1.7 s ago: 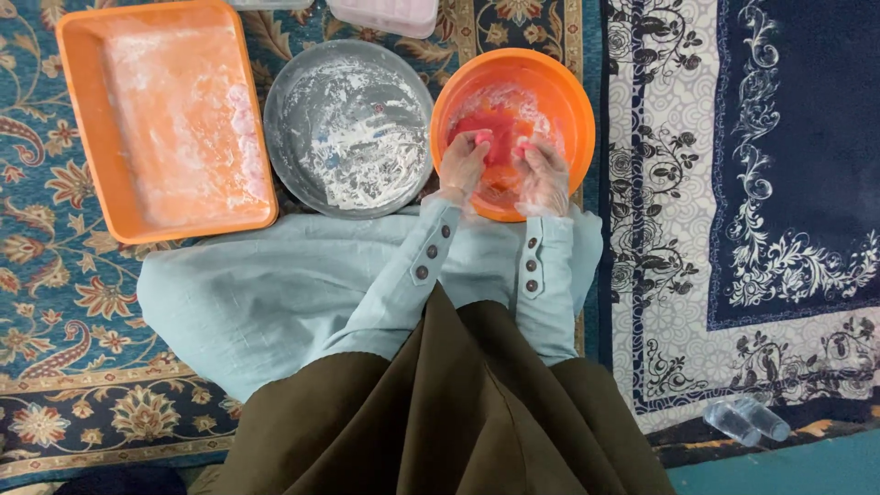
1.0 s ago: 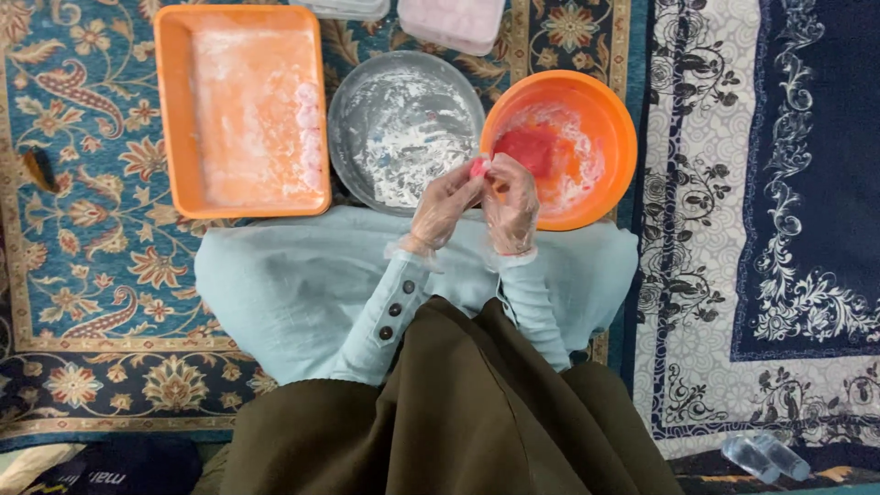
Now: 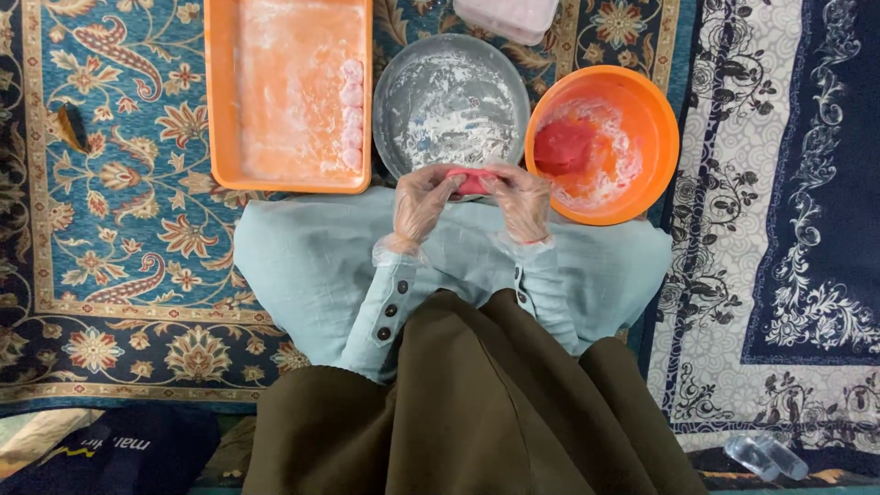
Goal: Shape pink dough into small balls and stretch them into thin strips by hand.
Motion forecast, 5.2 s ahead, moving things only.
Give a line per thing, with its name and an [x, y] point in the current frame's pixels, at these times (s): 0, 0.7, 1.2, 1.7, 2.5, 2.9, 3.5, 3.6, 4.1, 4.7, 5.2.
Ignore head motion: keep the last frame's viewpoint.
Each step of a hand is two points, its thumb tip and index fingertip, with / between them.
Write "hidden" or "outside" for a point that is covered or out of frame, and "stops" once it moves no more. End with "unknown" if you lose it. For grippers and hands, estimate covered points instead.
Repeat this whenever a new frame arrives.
small piece of pink dough: [473, 180] [485, 172] [464, 163] [465, 177] [482, 172] [471, 160] [468, 173] [462, 173] [476, 178] [484, 170] [460, 160]
right hand: [485, 176]/[489, 165] [511, 165]/[515, 157] [477, 202]/[489, 154] [466, 185]/[463, 166] [510, 168]/[516, 160] [485, 177]/[486, 140] [451, 195]/[474, 133] [448, 192]/[455, 150] [486, 182]/[487, 163] [516, 165]/[520, 154] [463, 202]/[478, 147]

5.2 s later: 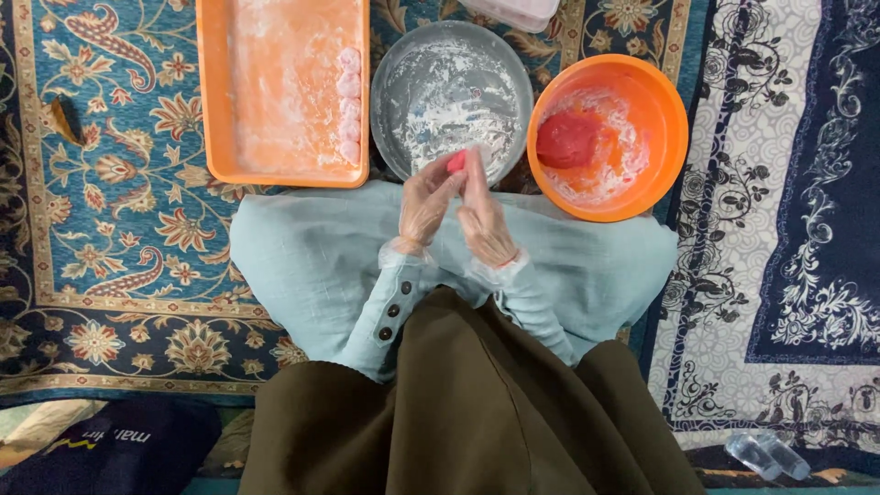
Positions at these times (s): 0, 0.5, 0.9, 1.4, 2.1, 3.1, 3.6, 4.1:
small piece of pink dough: [457, 162] [457, 178] [464, 178] [477, 176] [488, 172] [476, 181] [480, 184] [488, 177]
left hand: [469, 174]/[459, 154] [472, 182]/[468, 167] [463, 176]/[458, 172] [457, 173]/[452, 169] [457, 172]/[456, 169] [474, 174]/[476, 167] [472, 181]/[467, 174] [458, 173]/[454, 169]
right hand: [459, 206]/[475, 149] [452, 195]/[448, 160] [465, 185]/[468, 167] [500, 177]/[507, 168] [523, 169]/[526, 160] [459, 191]/[470, 154] [490, 189]/[494, 169] [511, 176]/[521, 156]

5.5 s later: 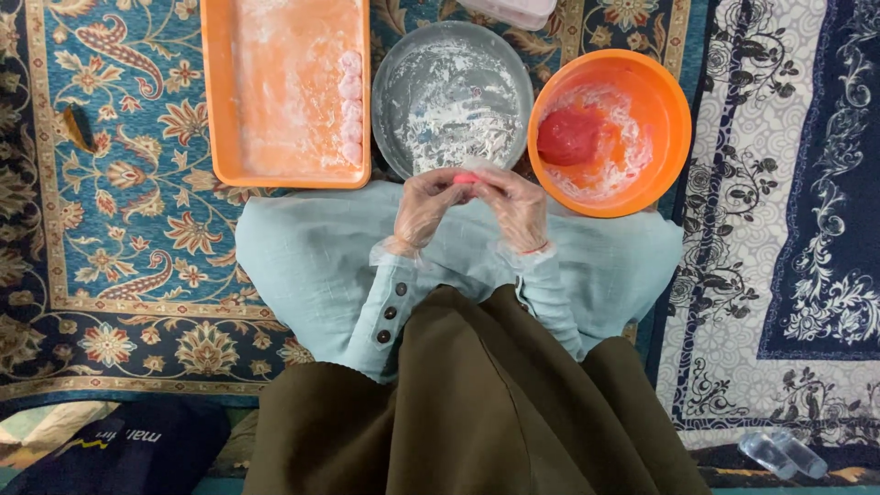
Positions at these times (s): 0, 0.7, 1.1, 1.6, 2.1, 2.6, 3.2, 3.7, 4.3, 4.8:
small piece of pink dough: [465, 179] [487, 176] [493, 171] [466, 161] [470, 184] [479, 182] [491, 176] [481, 157] [470, 175] [473, 184]
left hand: [475, 184]/[472, 172] [459, 176]/[458, 170] [463, 177]/[462, 173] [478, 176]/[466, 160] [469, 171]/[474, 163] [468, 176]/[465, 171] [459, 173]/[456, 168] [468, 166]/[470, 152] [465, 175]/[463, 162] [470, 177]/[463, 176]
right hand: [475, 186]/[478, 169] [514, 172]/[524, 159] [525, 162]/[529, 152] [468, 208]/[482, 154] [465, 198]/[465, 168] [484, 186]/[489, 172] [520, 174]/[529, 158] [484, 198]/[498, 145] [472, 198]/[503, 140] [472, 192]/[474, 172]

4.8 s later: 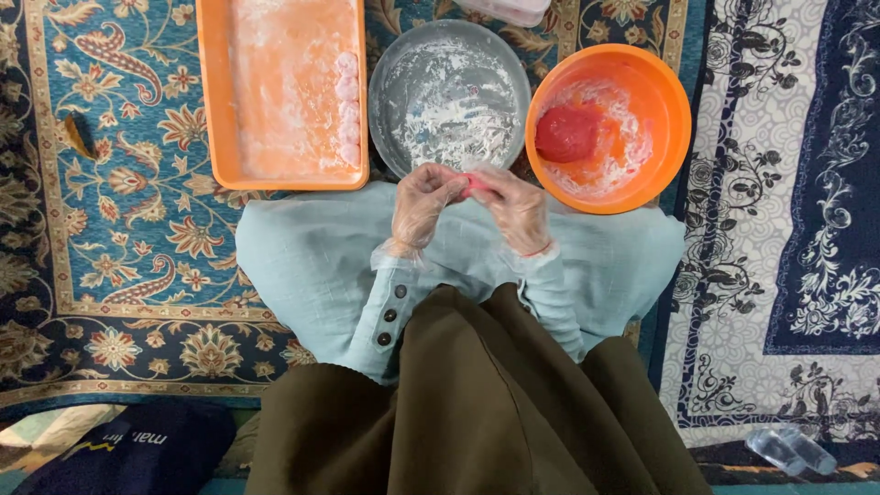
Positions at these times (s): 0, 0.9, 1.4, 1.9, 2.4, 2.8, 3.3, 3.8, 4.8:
small piece of pink dough: [469, 184] [489, 170] [462, 164] [472, 187] [485, 184] [494, 179] [485, 163] [468, 172] [491, 180]
left hand: [467, 177]/[459, 176] [455, 169]/[452, 157] [466, 171]/[460, 151] [475, 187]/[470, 176] [472, 181]/[470, 176] [466, 178]/[462, 173] [473, 170]/[470, 154] [469, 177]/[463, 160] [463, 179]/[455, 174]
right hand: [468, 192]/[470, 171] [520, 167]/[525, 147] [471, 208]/[487, 141] [459, 199]/[458, 171] [502, 185]/[505, 169] [522, 177]/[527, 164] [491, 184]/[504, 141] [483, 189]/[510, 142] [520, 179]/[527, 165]

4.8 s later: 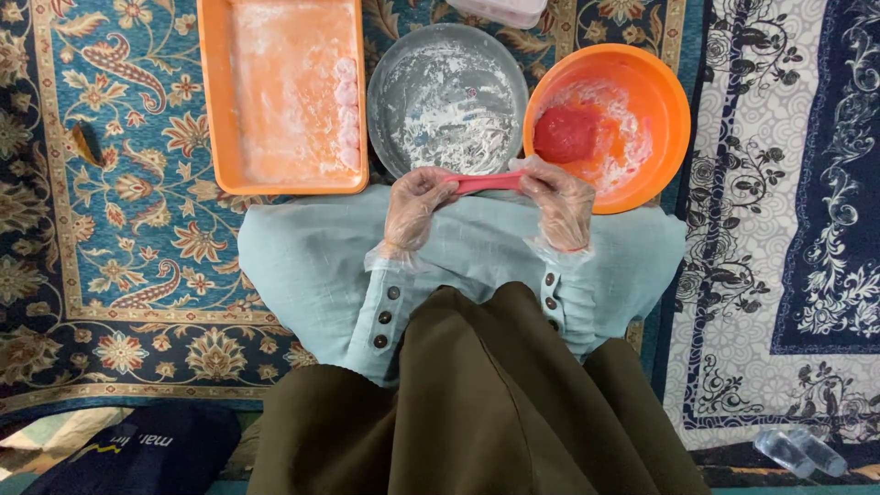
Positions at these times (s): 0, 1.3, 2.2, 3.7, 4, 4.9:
small piece of pink dough: [487, 182] [468, 190] [486, 178] [473, 183] [479, 179] [489, 165]
left hand: [459, 181]/[451, 175] [475, 180]/[471, 174] [453, 172]/[450, 171] [466, 177]/[464, 174] [462, 174]/[458, 171] [451, 164]/[464, 160]
right hand: [515, 180]/[522, 165] [455, 198]/[453, 170] [511, 171]/[517, 154] [490, 186]/[491, 167] [501, 180]/[507, 165] [503, 167]/[511, 149]

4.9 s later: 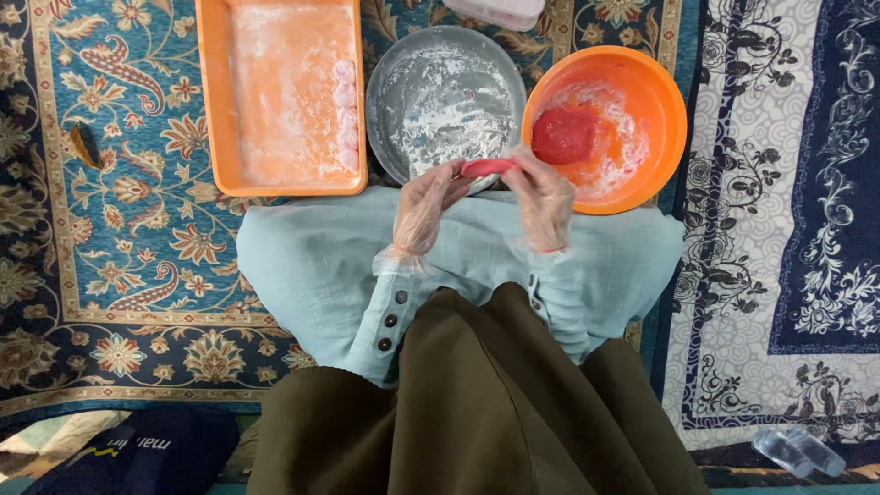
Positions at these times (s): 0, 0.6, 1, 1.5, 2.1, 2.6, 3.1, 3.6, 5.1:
small piece of pink dough: [487, 166] [458, 165] [465, 183] [481, 182] [486, 170] [461, 165] [456, 168] [468, 189] [479, 163]
left hand: [450, 166]/[462, 161] [457, 168]/[453, 153] [469, 180]/[467, 169] [462, 176]/[458, 175] [455, 168]/[462, 165] [476, 176]/[460, 150] [468, 175]/[462, 156] [466, 178]/[469, 166] [457, 167]/[464, 157]
right hand: [500, 169]/[509, 150] [479, 197]/[486, 154] [457, 195]/[458, 168] [497, 183]/[499, 166] [514, 168]/[517, 151] [465, 216]/[478, 154] [474, 208]/[461, 161] [452, 197]/[453, 167] [483, 186]/[507, 143]

